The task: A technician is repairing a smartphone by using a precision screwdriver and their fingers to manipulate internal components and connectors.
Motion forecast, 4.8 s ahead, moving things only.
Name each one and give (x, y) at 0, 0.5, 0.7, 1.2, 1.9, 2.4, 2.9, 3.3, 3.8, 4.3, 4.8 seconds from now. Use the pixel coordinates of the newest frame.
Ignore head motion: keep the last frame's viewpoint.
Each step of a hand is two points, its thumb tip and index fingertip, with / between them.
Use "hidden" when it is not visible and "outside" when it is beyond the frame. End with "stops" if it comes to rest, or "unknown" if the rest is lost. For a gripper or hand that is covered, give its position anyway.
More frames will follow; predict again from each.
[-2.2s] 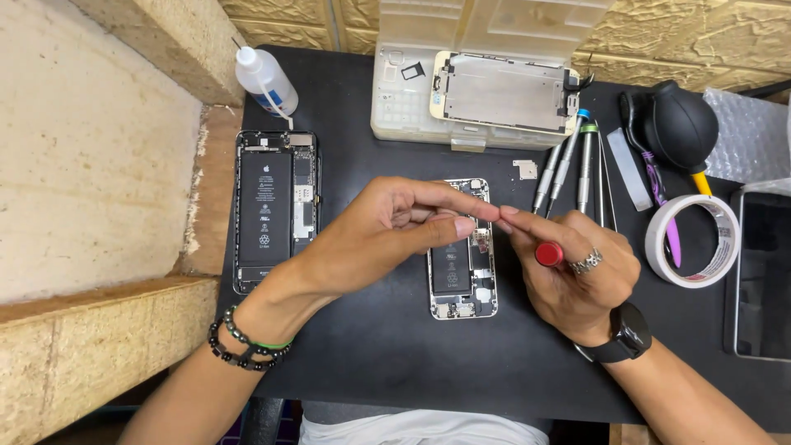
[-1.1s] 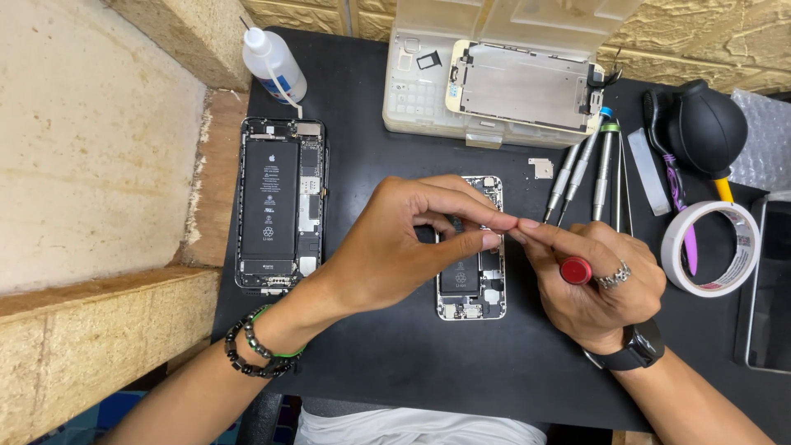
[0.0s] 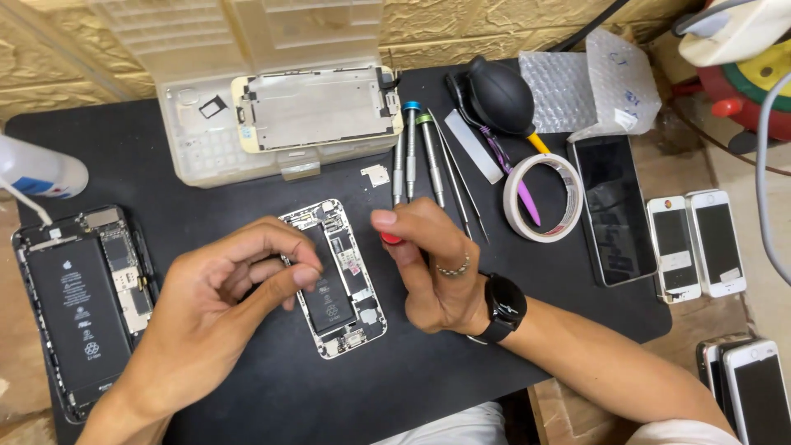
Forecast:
red-capped precision screwdriver: (392, 237) (396, 222) (380, 236) (415, 225) (419, 230) (444, 216) (442, 215) (441, 215) (437, 213) (436, 213) (450, 212)
left hand: (312, 269)/(321, 269) (313, 271)/(323, 295) (311, 276)/(322, 296) (324, 270)/(331, 278) (310, 271)/(325, 277) (317, 268)/(328, 274) (317, 268)/(328, 277) (318, 270)/(328, 272) (317, 269)/(327, 267) (312, 266)/(325, 262) (285, 251)/(285, 255)
right hand: (405, 240)/(391, 222) (394, 241)/(382, 230) (390, 253)/(358, 238) (408, 233)/(451, 192) (421, 229)/(471, 196) (445, 211)/(509, 173) (446, 208)/(506, 177) (444, 206)/(504, 169) (437, 205)/(496, 166) (429, 202)/(453, 202) (450, 205)/(468, 201)

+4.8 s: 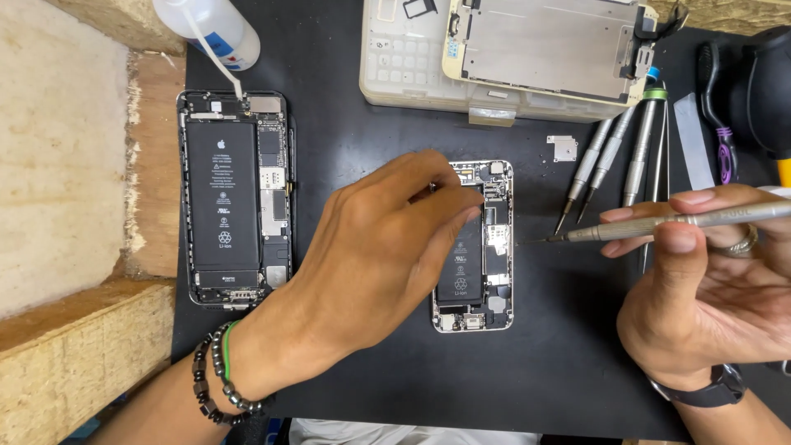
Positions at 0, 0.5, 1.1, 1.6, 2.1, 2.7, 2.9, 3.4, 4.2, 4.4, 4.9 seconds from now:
red-capped precision screwdriver: (674, 224) (675, 217) (674, 231) (677, 255) (679, 261) (649, 269) (647, 272) (641, 285) (638, 292) (633, 293) (647, 286)
left hand: (467, 206)/(465, 210) (474, 237)/(498, 221) (472, 217)/(487, 221) (474, 216)/(482, 223) (470, 221)/(491, 223) (473, 230)/(463, 253) (475, 230)/(448, 258) (479, 226)/(444, 255) (476, 226)/(445, 256) (475, 226)/(442, 257) (486, 250)/(471, 256)
right hand: (689, 218)/(704, 218) (684, 210)/(704, 207) (666, 212)/(673, 232) (683, 235)/(678, 274) (680, 243)/(672, 276) (630, 252)/(646, 279) (627, 259)/(678, 252) (607, 266)/(606, 317) (603, 276)/(684, 259) (607, 279)/(706, 279) (616, 270)/(679, 255)

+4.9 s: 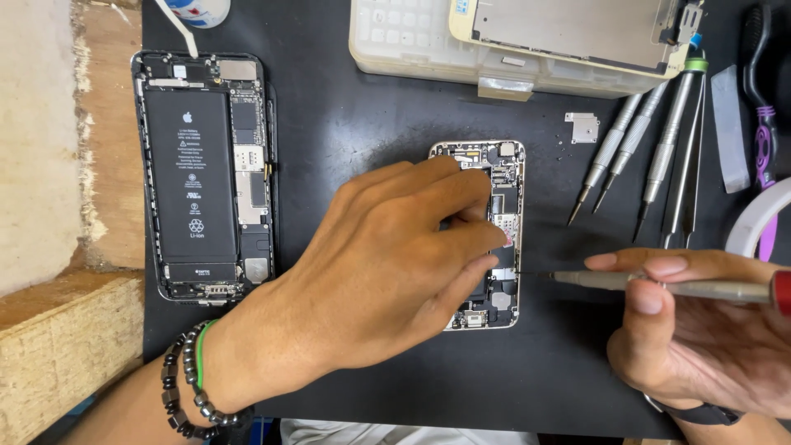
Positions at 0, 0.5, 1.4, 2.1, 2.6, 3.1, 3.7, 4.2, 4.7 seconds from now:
red-capped precision screwdriver: (667, 286) (681, 282) (644, 290) (655, 258) (655, 247) (663, 232) (664, 226) (651, 222) (737, 205)
small metal connector bracket: (502, 274) hidden hidden (507, 258) (507, 258) (507, 258) hidden hidden hidden
left hand: (491, 245)/(474, 252) (518, 286)/(488, 279) (485, 258)/(446, 295) (481, 251)/(466, 282) (490, 244)/(460, 278) (492, 249)/(452, 289) (470, 251)/(460, 301) (492, 272)/(464, 317) (473, 250)/(479, 282)
right hand: (632, 266)/(706, 253) (673, 271)/(714, 267) (622, 297)/(638, 273) (624, 243)/(764, 224) (633, 224)/(730, 201) (651, 217)/(676, 231) (652, 213)/outside (649, 207)/(780, 172) (742, 211)/outside

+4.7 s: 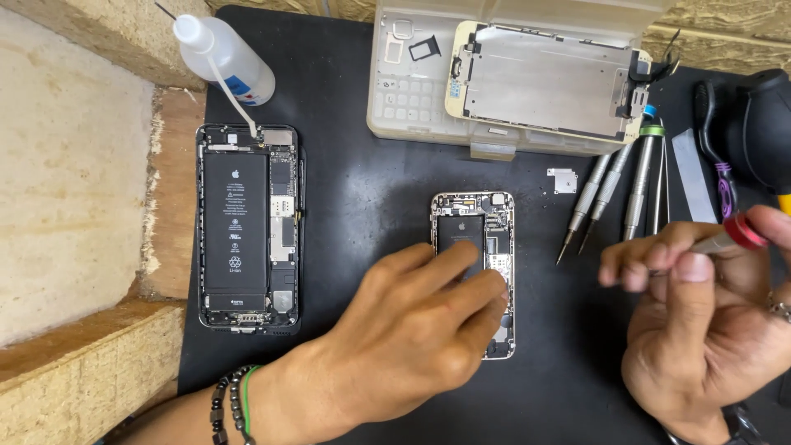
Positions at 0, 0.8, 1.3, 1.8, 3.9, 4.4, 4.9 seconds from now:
red-capped precision screwdriver: (692, 250) (548, 311) (540, 311) (535, 310) hidden hidden (550, 289)
small metal connector bracket: hidden (486, 303) (487, 301) (489, 303) (469, 266) (442, 233) (410, 194)
left hand: (467, 286)/(473, 313) (455, 206)/(440, 226) (465, 217)/(443, 240) (469, 224)/(462, 232) (445, 252)/(412, 290) (423, 234)/(390, 269) (382, 186)/(383, 199)
right hand: (697, 254)/(753, 218) (503, 321)/(503, 297) (519, 313)/(502, 286) (516, 315)/(506, 280) outside/(547, 436) (567, 361)/(566, 332) (477, 367)/(543, 190)

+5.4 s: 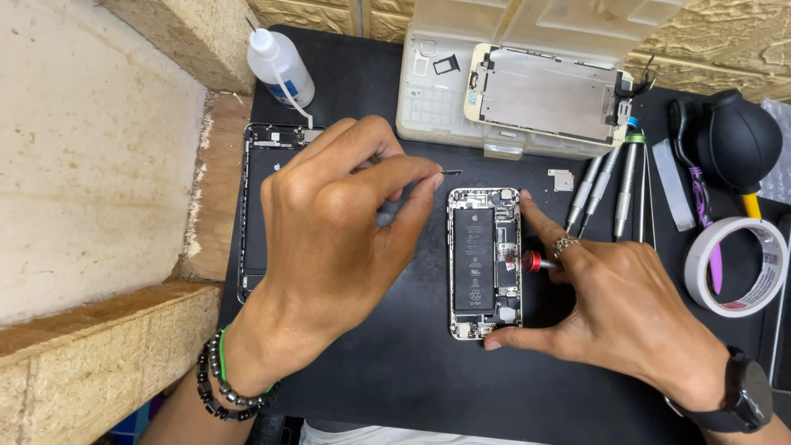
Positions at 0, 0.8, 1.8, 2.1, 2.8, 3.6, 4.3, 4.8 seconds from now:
red-capped precision screwdriver: (548, 265) (579, 280) (582, 334) (563, 326) (570, 298) (580, 299) (574, 308) (578, 302)
small metal connector bracket: (450, 172) (505, 257) (505, 282) hidden hidden (505, 282) stops
left hand: (429, 162)/(427, 182) (493, 255)/(467, 274) (494, 270)/(454, 290) (474, 279)/(452, 300) (465, 281)/(456, 298) (465, 290)/(455, 309) stops
right hand: (493, 350)/(528, 191) (515, 280)/(532, 267) (547, 296)/(521, 280) (538, 305)/(515, 282) (518, 284)/(516, 272) (535, 284)/(525, 271) (515, 302)/(520, 279) (516, 297)/(520, 268)

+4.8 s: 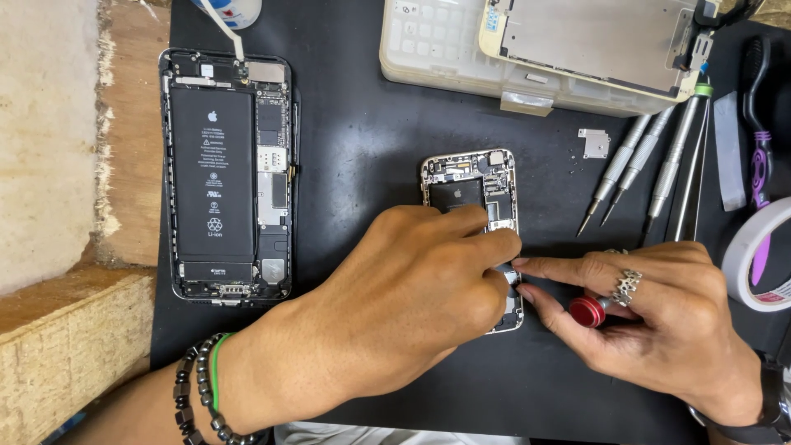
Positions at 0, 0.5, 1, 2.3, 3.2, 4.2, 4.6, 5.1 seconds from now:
red-capped precision screwdriver: (601, 305) (600, 308) (584, 326) (590, 319) (704, 264) (691, 246) (685, 245) (664, 239)
left hand: (465, 281)/(448, 308) (471, 282)/(453, 306) (474, 275)/(450, 302) (483, 274)/(448, 306) (457, 256)/(452, 305) (554, 279)/(563, 246) (547, 275)/(556, 243) (468, 156)/(489, 117)
right hand: (522, 292)/(531, 258) (522, 293)/(531, 259) (524, 309)/(520, 283) (509, 293)/(526, 268) (698, 290)/(741, 217) (687, 250)/(777, 237) (684, 250)/(744, 225) (632, 238)/(742, 220)

